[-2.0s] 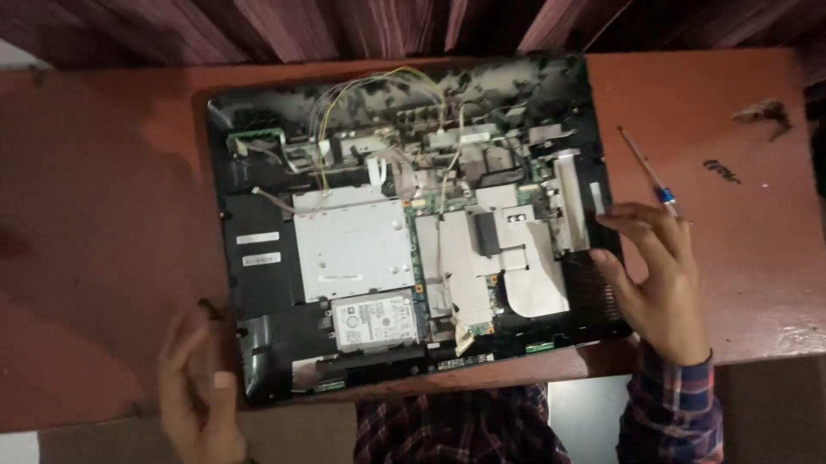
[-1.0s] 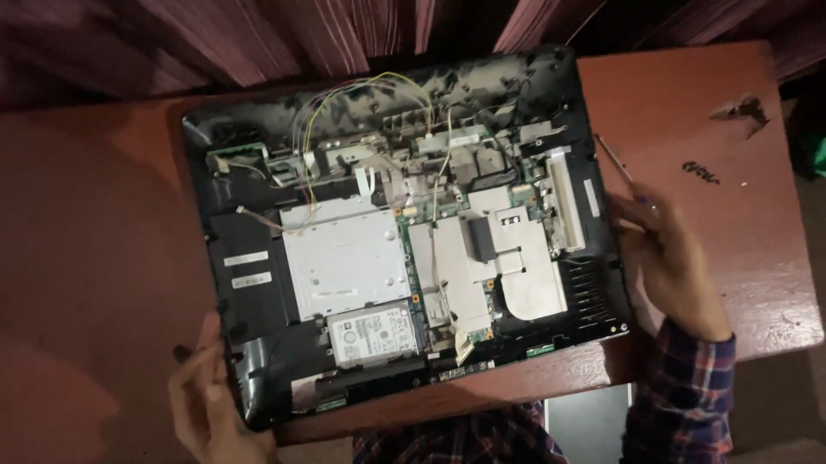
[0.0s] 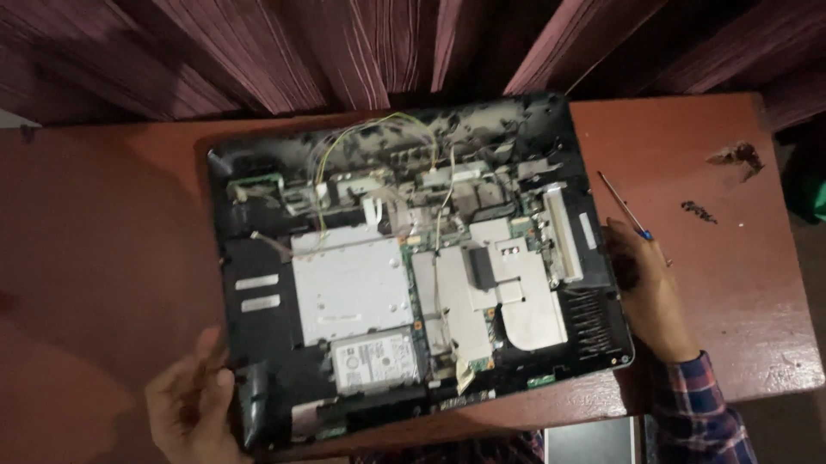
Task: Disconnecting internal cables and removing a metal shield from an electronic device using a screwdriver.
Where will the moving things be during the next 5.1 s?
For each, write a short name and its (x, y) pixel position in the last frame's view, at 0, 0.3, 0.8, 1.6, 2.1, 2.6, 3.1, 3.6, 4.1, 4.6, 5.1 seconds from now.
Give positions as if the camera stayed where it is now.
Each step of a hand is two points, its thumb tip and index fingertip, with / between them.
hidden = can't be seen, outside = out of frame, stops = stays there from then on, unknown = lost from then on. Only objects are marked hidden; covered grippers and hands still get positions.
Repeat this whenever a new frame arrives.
open black laptop chassis: (416, 268) (398, 281) (399, 285) (407, 280) (409, 273) (420, 272) (415, 277) stops
thin multicolored wire cable: (323, 152) (323, 152) (323, 152) (323, 152) (323, 152) (323, 152) (323, 152) (323, 152) (316, 157) (259, 209) (257, 213)
orange-handled screwdriver: hidden (589, 213) (617, 209) (600, 220) (603, 234) stops
left hand: (227, 372)/(192, 365) (228, 389)/(199, 363) (226, 369)/(211, 346) (228, 371)/(216, 360) (228, 368)/(216, 364) (230, 367)/(224, 361) (206, 355)/(197, 332) (267, 269)/(276, 225) (267, 261)/(270, 248) (94, 254)/(83, 256) (100, 258)/(68, 261)
right hand: (596, 275)/(613, 224) (596, 261)/(599, 221) (642, 273)/(641, 248) (622, 277)/(627, 251) (620, 275)/(625, 250) (621, 284)/(625, 257) (620, 284)/(626, 261) (621, 280)/(633, 261) (629, 278)/(657, 252) (624, 277)/(654, 252) (625, 278)/(649, 250)

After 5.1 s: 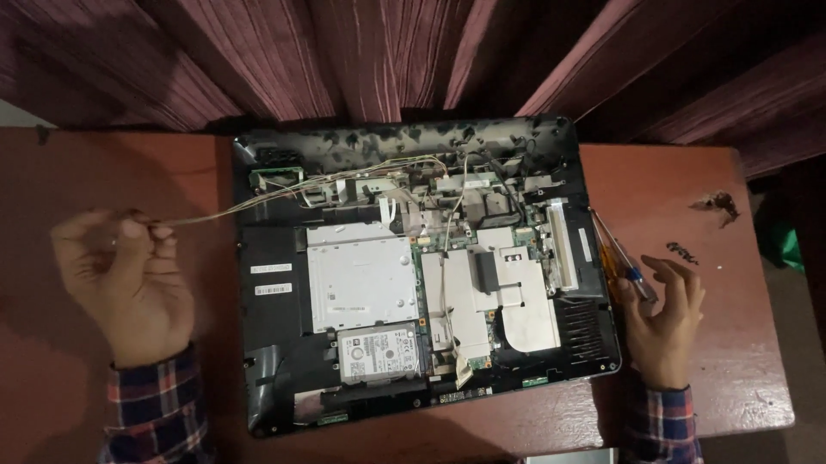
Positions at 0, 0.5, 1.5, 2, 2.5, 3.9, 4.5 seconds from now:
thin multicolored wire cable: (284, 193) (297, 190) (333, 170) (330, 162) (343, 150) (344, 160) (346, 160)
left hand: (137, 219)/(106, 219) (184, 239)/(166, 236) (253, 230)/(251, 219) (252, 218)/(237, 203) (262, 220)/(260, 213) (263, 222)/(263, 212) (264, 220)/(266, 211)
right hand: (622, 284)/(645, 259) (621, 292)/(642, 270) (600, 304)/(613, 289) (495, 203)/(497, 175) (445, 173)/(453, 174) (442, 170)/(450, 167) (440, 164)/(452, 168)

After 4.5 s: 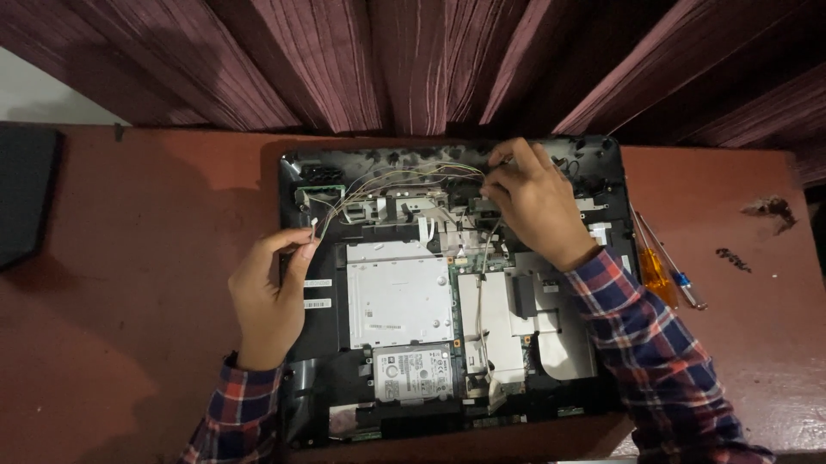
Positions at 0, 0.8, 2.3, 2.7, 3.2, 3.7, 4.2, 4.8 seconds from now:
thin multicolored wire cable: (387, 178) (387, 179) (400, 145) (398, 145) (416, 131) (433, 112) (455, 104) (550, 143)
left hand: (310, 241)/(313, 232) (311, 241)/(311, 233) (465, 248)/(476, 217) (466, 249)/(473, 218) (467, 252)/(474, 215) (462, 216)/(494, 188) (451, 181)/(463, 134) (514, 251)/(548, 232)
right hand: (482, 185)/(494, 189) (484, 182)/(491, 186) (489, 189)/(492, 189) (493, 188)/(493, 189) (504, 170)/(507, 174) (505, 171)/(508, 162) (523, 181)/(520, 178) (573, 274)/(571, 255)

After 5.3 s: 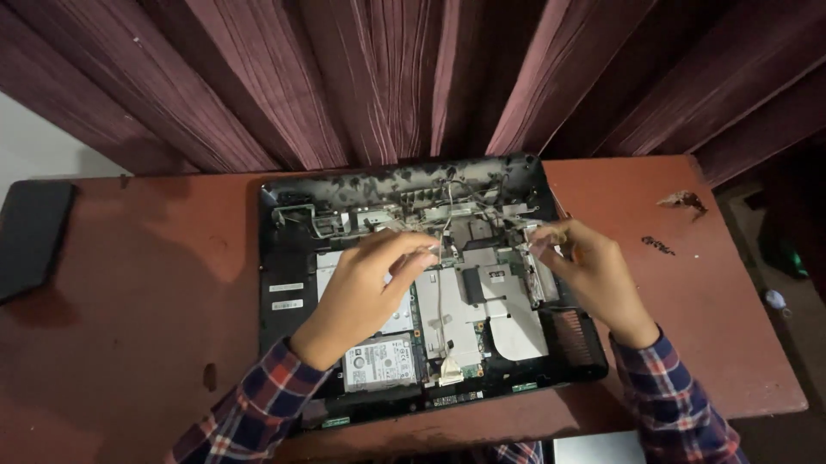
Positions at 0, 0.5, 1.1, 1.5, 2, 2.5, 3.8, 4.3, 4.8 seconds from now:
thin multicolored wire cable: (452, 204) (446, 203) (335, 246) (198, 277) (80, 271) (33, 192) (88, 197) stops
left hand: (429, 257)/(438, 242) (480, 321)/(476, 233) (171, 269)/(191, 251) (48, 424)/(63, 407) (66, 355)/(66, 359) outside (23, 283)/outside (54, 237)/(27, 215) (254, 263)/(242, 228)
right hand: (528, 253)/(526, 235) (498, 290)/(490, 280) (481, 245)/(475, 251) (268, 205)/(262, 197) (145, 247)/(135, 239) (101, 197)/(97, 192) (272, 270)/(254, 227) (560, 262)/(565, 239) (575, 266)/(575, 250)

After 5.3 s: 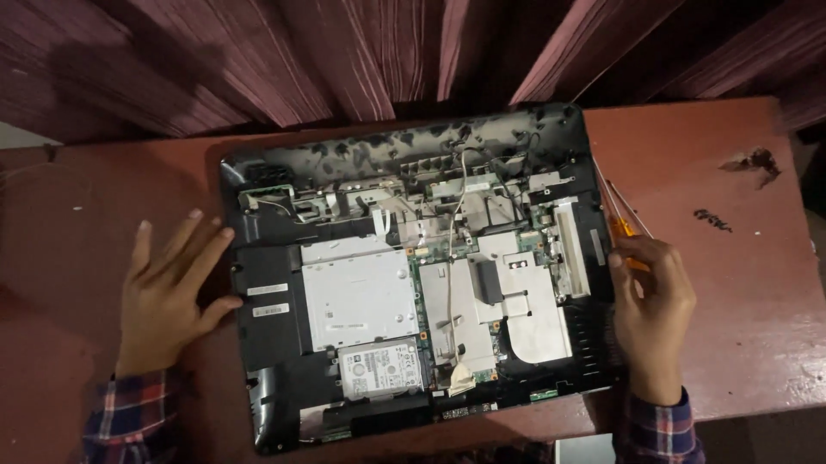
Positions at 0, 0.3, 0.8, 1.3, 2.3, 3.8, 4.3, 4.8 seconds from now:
small blue-handled screwdriver: (636, 219) (636, 219) (636, 219) (636, 219) (646, 231) (722, 209) (722, 223) (722, 223)
orange-handled screwdriver: (618, 219) (618, 219) (618, 219) (618, 219) (618, 219) (618, 219) (618, 219) (637, 232)
left hand: (243, 301)/(228, 231) (247, 277)/(224, 232) (268, 278)/(236, 238) (251, 280)/(221, 250) (241, 278)/(217, 253) unknown
right hand: (617, 255)/(619, 247) (609, 259)/(617, 244) (708, 263)/(715, 252) (654, 266)/(660, 253) (674, 260)/(681, 249) (764, 238)/(773, 234) (648, 272)/(655, 238) (655, 273)/(663, 248)

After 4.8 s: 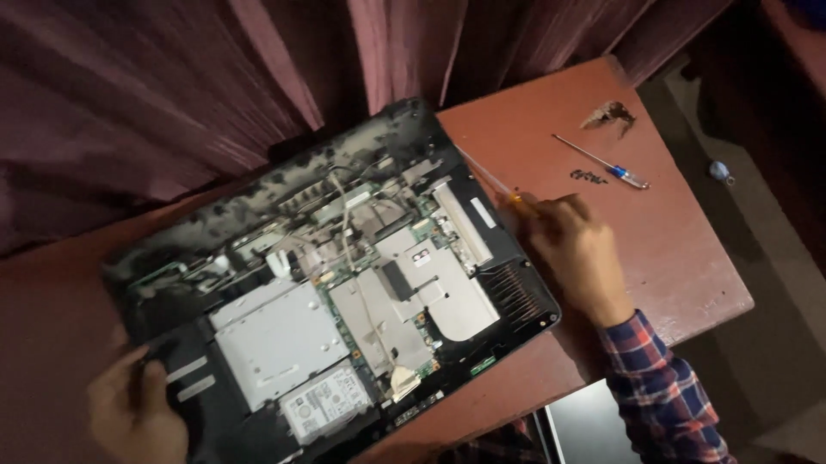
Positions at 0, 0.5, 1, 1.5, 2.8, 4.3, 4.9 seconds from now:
orange-handled screwdriver: (510, 195) (580, 158) (423, 230) (288, 274) (291, 291) hidden hidden
left hand: (152, 363)/(141, 350) (138, 375)/(150, 356) (126, 312)/(107, 293) (138, 335)/(136, 317) (160, 327)/(152, 308) (256, 384)/(227, 372) (258, 404)/(260, 390)
right hand: (533, 227)/(532, 202) (626, 180)/(637, 179) (419, 226)/(428, 172) (275, 286)/(266, 231) (287, 313)/(268, 264) (294, 371)/(284, 349) (326, 337)/(318, 342)

